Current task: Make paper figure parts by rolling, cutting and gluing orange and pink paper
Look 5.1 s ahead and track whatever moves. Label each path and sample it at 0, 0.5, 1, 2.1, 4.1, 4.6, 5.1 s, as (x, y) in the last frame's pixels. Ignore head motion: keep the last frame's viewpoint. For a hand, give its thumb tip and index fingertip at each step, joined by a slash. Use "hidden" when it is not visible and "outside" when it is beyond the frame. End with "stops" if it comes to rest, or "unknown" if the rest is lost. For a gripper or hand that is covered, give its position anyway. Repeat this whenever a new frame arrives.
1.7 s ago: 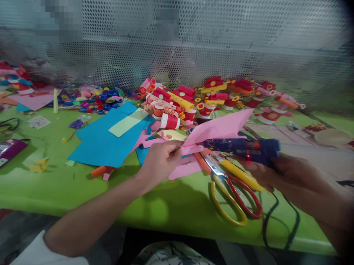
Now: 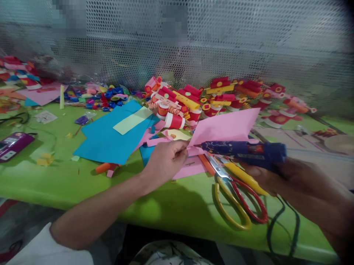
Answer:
partly rolled pink paper sheet: (223, 130) (226, 131) (222, 128) (223, 128) (202, 100) (204, 105) (217, 115)
blue hot glue gun: hidden hidden hidden hidden hidden (296, 175) (309, 181)
left hand: (184, 151)/(181, 160) (185, 152)/(181, 160) (186, 151)/(190, 155) (184, 150)/(185, 157) (182, 129)/(176, 127) (184, 133)/(179, 128) (191, 139)/(186, 136)

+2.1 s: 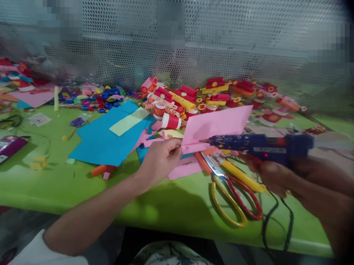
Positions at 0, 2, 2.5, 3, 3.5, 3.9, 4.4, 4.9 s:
partly rolled pink paper sheet: (217, 127) (196, 100) (198, 105) (211, 115) (238, 138) (227, 132) (227, 139) (235, 146)
blue hot glue gun: (265, 146) hidden (276, 168) (270, 160) stops
left hand: (180, 150)/(181, 157) (177, 129)/(172, 127) (179, 133)/(174, 129) (186, 139)/(181, 136) (198, 158)/(195, 152) (195, 152)/(190, 143) (188, 154)/(189, 146) (189, 157)/(192, 152)

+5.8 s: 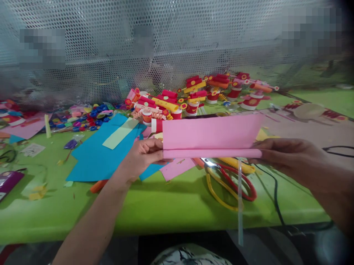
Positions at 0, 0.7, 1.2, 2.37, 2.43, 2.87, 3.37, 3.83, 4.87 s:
partly rolled pink paper sheet: (210, 137) (207, 136) (213, 140) (223, 156) (222, 157) (224, 162) (230, 195) (231, 197) (224, 194)
left hand: (174, 152)/(173, 148) (171, 151)/(169, 146) (169, 154)/(168, 149) (170, 152)/(169, 144) (169, 153)/(169, 146) (166, 153)/(169, 146) (168, 167)/(179, 166) (171, 165)/(182, 164) (174, 165)/(182, 161)
right hand: (255, 153)/(253, 151) (253, 153)/(257, 144) (251, 153)/(247, 137) (253, 155)/(254, 152) (253, 155)/(253, 152) (251, 159)/(249, 157) (248, 145)/(236, 146) (183, 167)/(193, 178) (199, 174)/(203, 182)

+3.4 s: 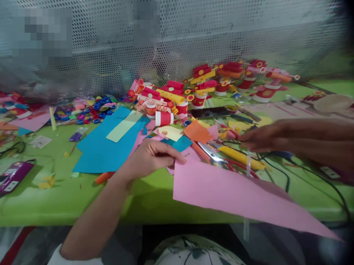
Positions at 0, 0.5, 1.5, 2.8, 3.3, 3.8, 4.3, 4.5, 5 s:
partly rolled pink paper sheet: (241, 193) (242, 195) (233, 191) (229, 178) (225, 162) (249, 139) (245, 146) (241, 149) (232, 146)
left hand: (174, 162)/(185, 161) (177, 160)/(189, 160) (179, 160)/(188, 156) (177, 156)/(185, 154) (171, 146)/(172, 142) (186, 150)/(186, 143) (191, 159)/(195, 156) (201, 169)/(201, 152) (203, 165)/(201, 158)
right hand: (265, 140)/(248, 141) (190, 163)/(200, 173) (207, 170)/(210, 178) (193, 163)/(203, 167) (228, 149)/(233, 158) (243, 171)/(228, 160) (232, 158)/(229, 158) (229, 163)/(225, 161) (220, 160)/(222, 158)

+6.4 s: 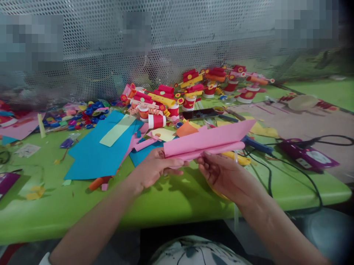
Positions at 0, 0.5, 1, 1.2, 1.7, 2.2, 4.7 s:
partly rolled pink paper sheet: (207, 141) (209, 140) (207, 139) (202, 135) (186, 125) (190, 128) (190, 117)
red and yellow scissors: (208, 178) (208, 178) (208, 178) (208, 178) (208, 178) (217, 167) (203, 176)
left hand: (186, 162)/(188, 151) (185, 159)/(188, 151) (182, 148)/(182, 149) (178, 145)/(177, 146) (171, 141)/(169, 140) (172, 143)/(169, 139) (173, 141)/(171, 134)
right hand: (203, 154)/(205, 152) (204, 152)/(208, 149) (201, 151)/(203, 147) (206, 150)/(207, 147) (247, 156)/(243, 152) (225, 178)/(219, 173) (215, 189)/(200, 168)

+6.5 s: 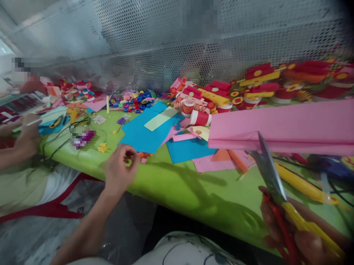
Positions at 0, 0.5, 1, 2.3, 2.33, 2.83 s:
partly rolled pink paper sheet: hidden hidden (302, 127) (268, 138) stops
red and yellow scissors: hidden hidden (291, 209) (272, 216) stops
orange paper tube: (143, 155) (145, 154) (159, 165) (214, 164) stops
left hand: (141, 157)/(140, 157) (140, 158)/(140, 153) (148, 170)/(149, 166) (201, 165)/(196, 148) stops

